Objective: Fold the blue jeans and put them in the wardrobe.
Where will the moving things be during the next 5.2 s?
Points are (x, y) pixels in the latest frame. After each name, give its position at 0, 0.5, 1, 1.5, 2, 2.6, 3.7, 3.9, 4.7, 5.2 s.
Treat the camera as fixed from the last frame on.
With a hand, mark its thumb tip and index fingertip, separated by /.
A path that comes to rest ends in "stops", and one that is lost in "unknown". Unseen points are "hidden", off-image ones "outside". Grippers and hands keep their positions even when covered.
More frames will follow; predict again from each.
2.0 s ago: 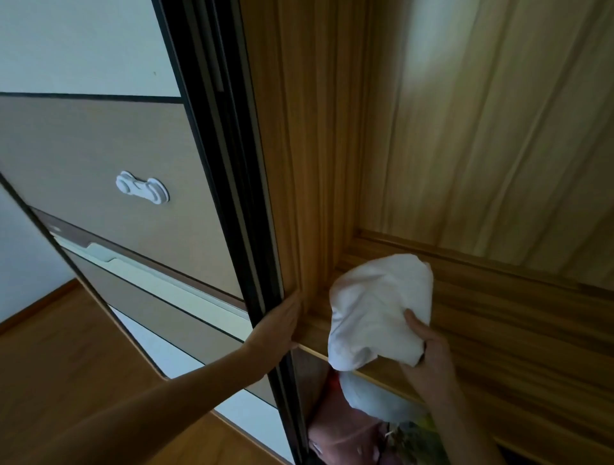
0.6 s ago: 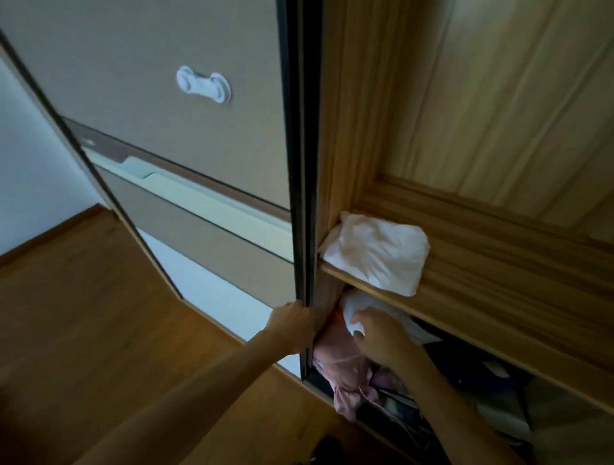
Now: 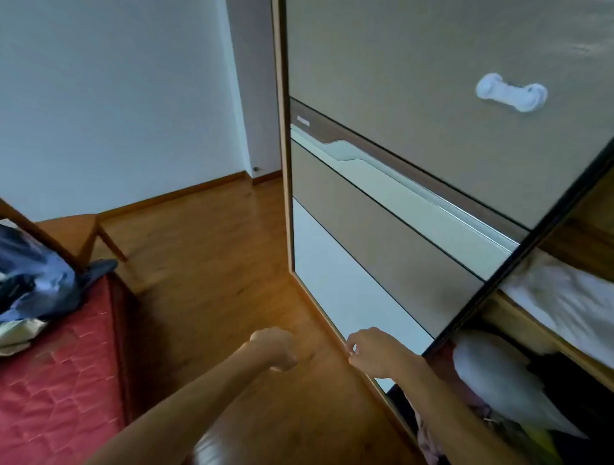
blue jeans: (40, 278) (40, 278) (40, 278) (40, 278) (40, 278) (40, 278) outside outside outside outside
left hand: (294, 354)/(282, 350) (138, 316)/(130, 316) (90, 266)/(83, 274) (27, 270)/(24, 280) outside (16, 294)/outside outside outside outside outside
right hand: (351, 351)/(347, 352) (192, 286)/(193, 282) (126, 228)/(123, 230) (59, 225)/(55, 230) outside/(1, 257) (52, 288)/(73, 281) outside outside outside outside

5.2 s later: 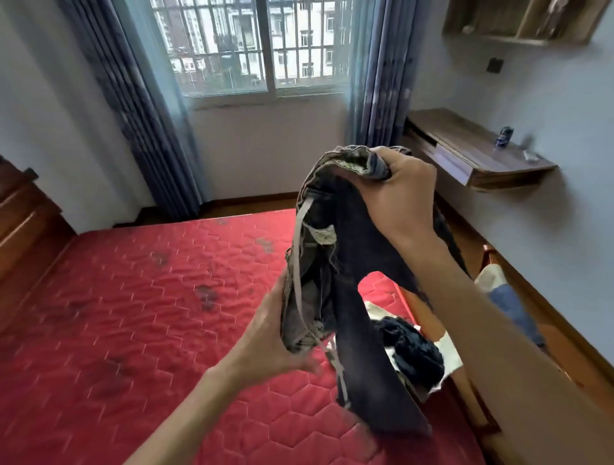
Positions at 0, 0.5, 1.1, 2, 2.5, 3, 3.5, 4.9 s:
blue jeans: (355, 268) (309, 233) (206, 217) (175, 213) (194, 236) (194, 221) (192, 201) (144, 148)
left hand: (328, 361)/(295, 272) (215, 284)/(217, 249) (50, 123)/(36, 115) (62, 133)/(64, 146) (114, 152)/(114, 169) (160, 133)/(163, 148) (103, 94)/(130, 117) (89, 81)/(85, 82)
right hand: (339, 161)/(350, 162) (276, 97)/(297, 95) (253, 84)/(296, 108) (180, 110)/(213, 119) (218, 157)/(238, 155) (149, 117)/(173, 128) (158, 102)/(157, 83) (170, 80)/(165, 63)

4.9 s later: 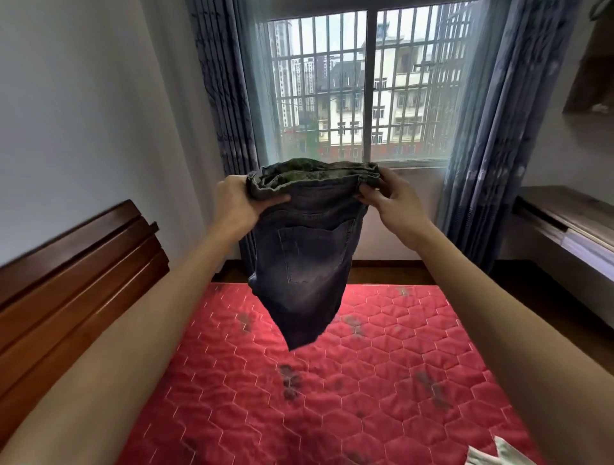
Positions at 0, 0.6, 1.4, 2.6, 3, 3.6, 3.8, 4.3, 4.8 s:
blue jeans: (307, 249) outside outside outside outside outside outside outside outside
left hand: (291, 192)/(273, 186) outside outside outside outside outside outside outside outside
right hand: (364, 190)/(360, 172) outside outside outside outside outside outside outside outside

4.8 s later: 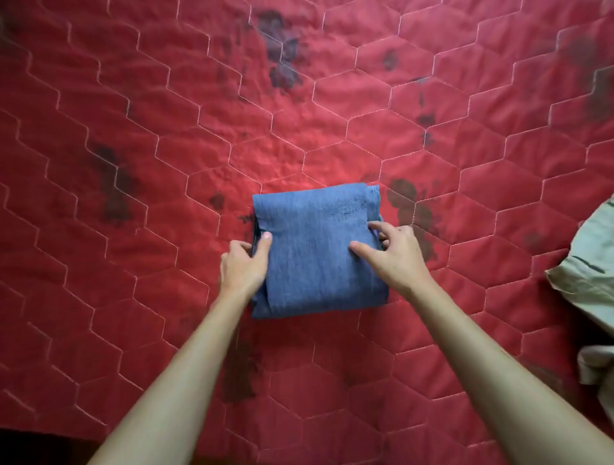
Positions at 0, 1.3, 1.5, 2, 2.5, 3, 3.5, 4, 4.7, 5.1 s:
blue jeans: (319, 249) outside hidden hidden hidden hidden hidden hidden hidden hidden
left hand: (264, 232)/(254, 249) outside/(215, 418) unknown
right hand: (351, 245)/(368, 224) outside unknown

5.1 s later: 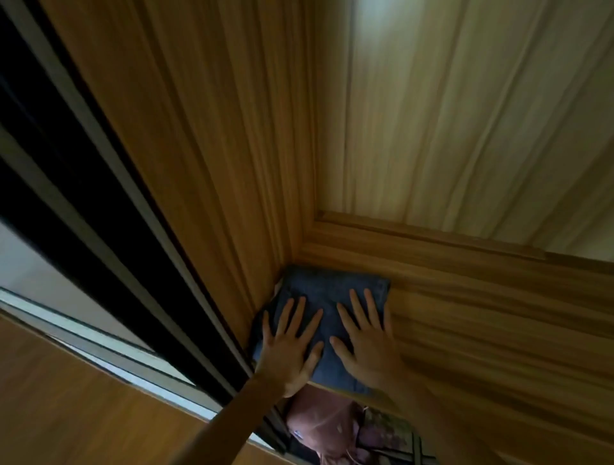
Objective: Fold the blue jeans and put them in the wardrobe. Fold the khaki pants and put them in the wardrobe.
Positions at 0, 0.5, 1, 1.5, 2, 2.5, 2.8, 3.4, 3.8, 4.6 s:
blue jeans: (326, 321) (324, 313) (333, 308) (333, 308) hidden hidden hidden hidden hidden hidden
left hand: (319, 343)/(317, 318) (321, 327)/(313, 301) (278, 365)/(279, 357) outside outside outside unknown
right hand: (332, 336)/(341, 305) (334, 328)/(342, 304) (303, 343)/(301, 333) outside outside outside outside unknown

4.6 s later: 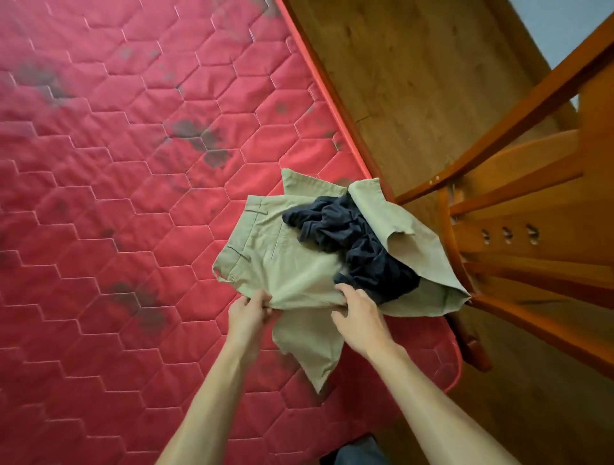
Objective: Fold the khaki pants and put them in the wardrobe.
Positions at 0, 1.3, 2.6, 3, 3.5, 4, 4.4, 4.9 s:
black garment: (355, 244) outside hidden hidden hidden hidden hidden hidden

